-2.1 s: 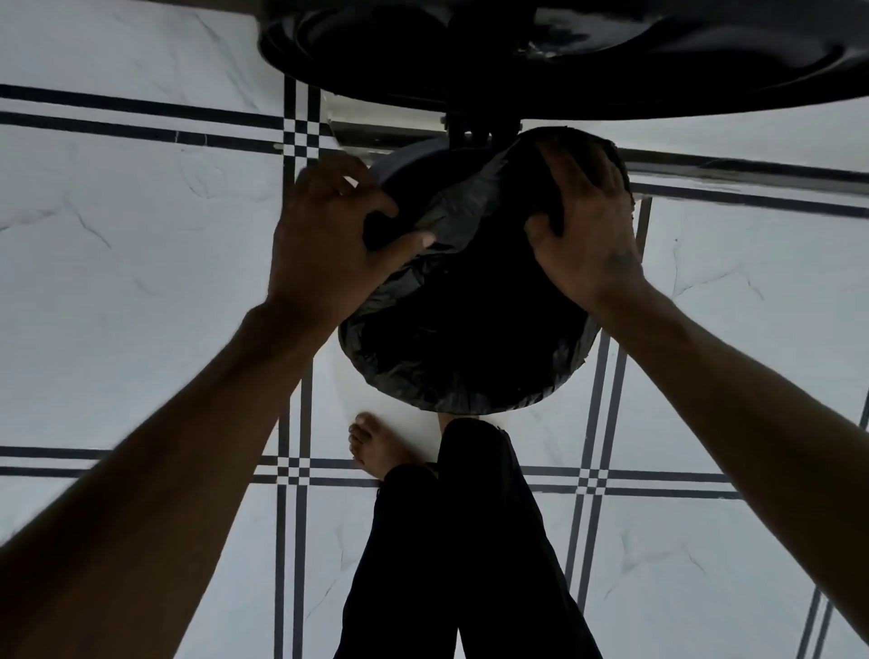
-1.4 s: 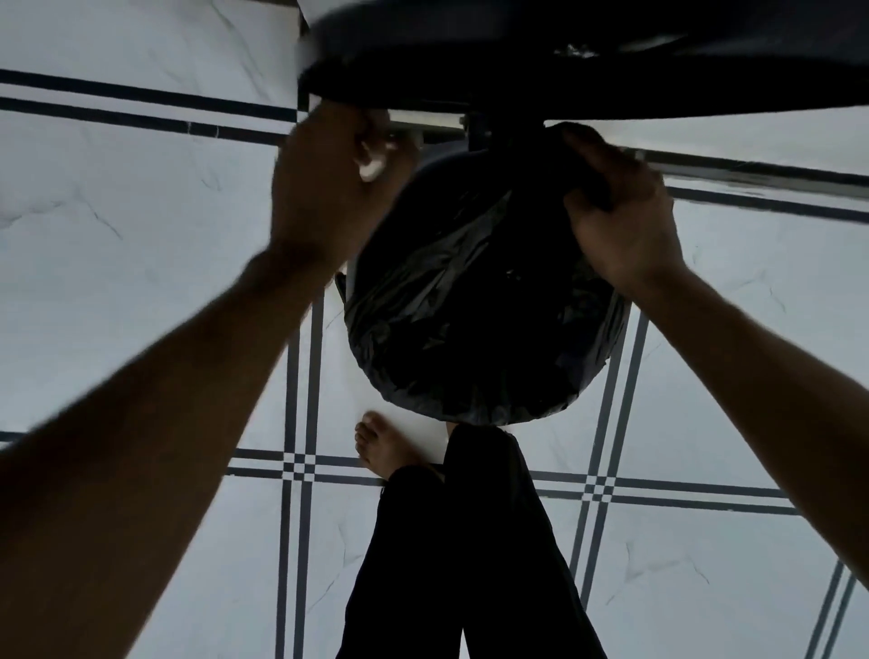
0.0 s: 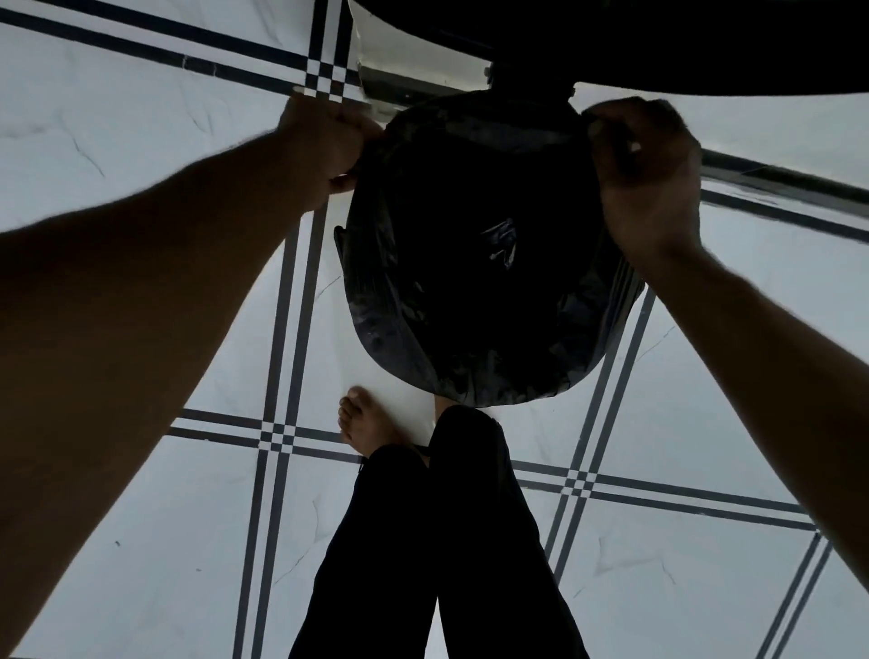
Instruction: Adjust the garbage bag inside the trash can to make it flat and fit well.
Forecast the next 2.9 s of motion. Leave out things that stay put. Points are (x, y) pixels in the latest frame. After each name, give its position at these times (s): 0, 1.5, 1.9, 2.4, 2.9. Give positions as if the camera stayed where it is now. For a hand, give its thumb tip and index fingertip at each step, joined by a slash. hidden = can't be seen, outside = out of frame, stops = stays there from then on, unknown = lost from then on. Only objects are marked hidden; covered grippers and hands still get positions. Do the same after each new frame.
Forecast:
left hand: (348, 356)/(334, 360) (364, 310)/(370, 306) (351, 329)/(387, 331) (371, 341)/(390, 339) (389, 340)/(405, 334)
right hand: (598, 127)/(584, 122) (684, 272)/(665, 288) (599, 349)/(586, 341) (563, 350)/(567, 335) (548, 259)/(509, 242)

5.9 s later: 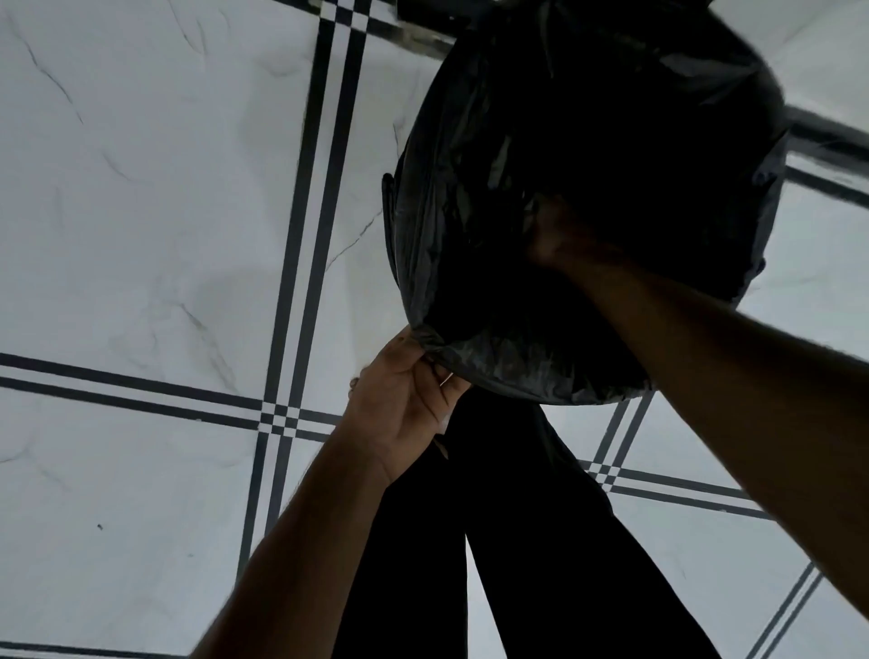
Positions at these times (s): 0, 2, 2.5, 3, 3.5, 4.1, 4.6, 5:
black garbage bag: (584, 190) (572, 195) (586, 195) (586, 198) (584, 188) (583, 194) (582, 202) (592, 207)
left hand: (437, 329)/(457, 306) (570, 285)/(544, 277) (377, 287)/(425, 296) (380, 290)/(424, 318) (368, 306)/(424, 316) (373, 316)/(451, 319) (379, 316)/(437, 313) (301, 222)/(391, 244)
right hand: (513, 229)/(513, 215) (563, 195)/(546, 188) (474, 252)/(471, 205) unknown

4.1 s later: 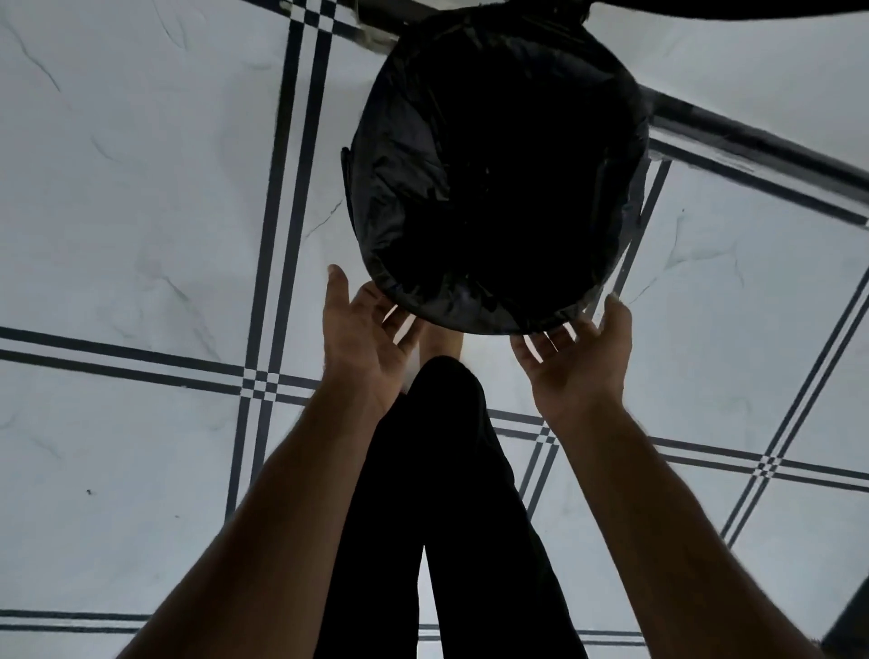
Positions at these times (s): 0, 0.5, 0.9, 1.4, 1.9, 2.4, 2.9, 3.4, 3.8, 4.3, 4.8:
black garbage bag: (497, 170) (497, 177) (502, 180) (509, 182) (502, 184) (493, 197) (500, 180) (498, 173) (507, 174) (508, 178) (501, 183)
left hand: (338, 265)/(401, 271) (343, 267)/(392, 268) (280, 185)/(353, 211) outside/(388, 70) (421, 8)/(428, 22) (329, 297)/(317, 291) (353, 94)/(355, 131) (326, 57)/(354, 101) (354, 169)/(365, 196) (324, 171)/(375, 195) (303, 195)/(368, 236)
right hand: (601, 296)/(554, 292) (625, 286)/(577, 288) (622, 256)/(591, 253) (676, 106)/(636, 147) (634, 75)/(629, 64) (624, 32)/(597, 86) (652, 94)/(634, 108) (679, 54)/(631, 96) (644, 233)/(634, 233) (446, 154)/(450, 162) (412, 204)/(419, 238)

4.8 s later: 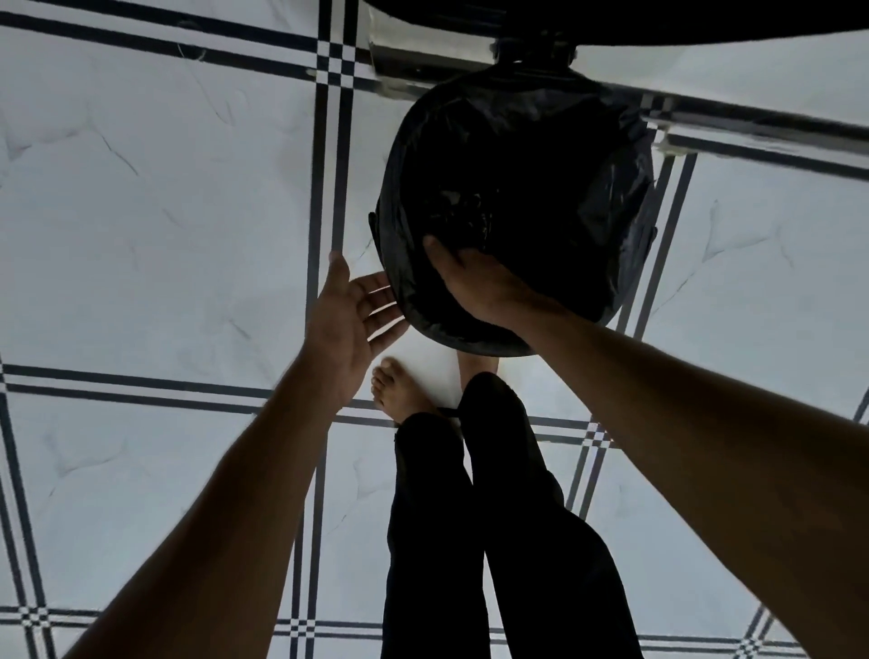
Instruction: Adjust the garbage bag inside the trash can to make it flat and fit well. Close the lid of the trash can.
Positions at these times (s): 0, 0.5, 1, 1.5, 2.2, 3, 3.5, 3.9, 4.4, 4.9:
black garbage bag: (516, 212) (512, 206) (514, 207) (513, 206) (512, 206) (537, 221) (537, 221) hidden hidden hidden
black trash can lid: (591, 20) (591, 20) (591, 20) (591, 20) (591, 20) (591, 20) (581, 109) (530, 217) (516, 215) (536, 170)
black pedal trash can: (516, 216) (516, 216) (516, 216) (516, 216) (516, 216) (516, 216) (516, 216) (516, 216) (524, 231) (541, 189)
left hand: (340, 254)/(399, 278) (354, 287)/(426, 299) (357, 303)/(428, 305) (367, 303)/(432, 304) (380, 317)/(439, 312) (354, 217)/(364, 217) (391, 49)/(403, 13) (407, 287)/(409, 251) (400, 294)/(403, 265) (423, 248)/(411, 214)
right hand: (435, 244)/(445, 270) (661, 293)/(658, 291) (665, 281)/(606, 288) (664, 286)/(603, 292) (660, 297)/(591, 303) (764, 228)/(738, 218) outside/(799, 99) (683, 275)/(705, 226) (644, 268)/(667, 232) (655, 241)/(679, 199)

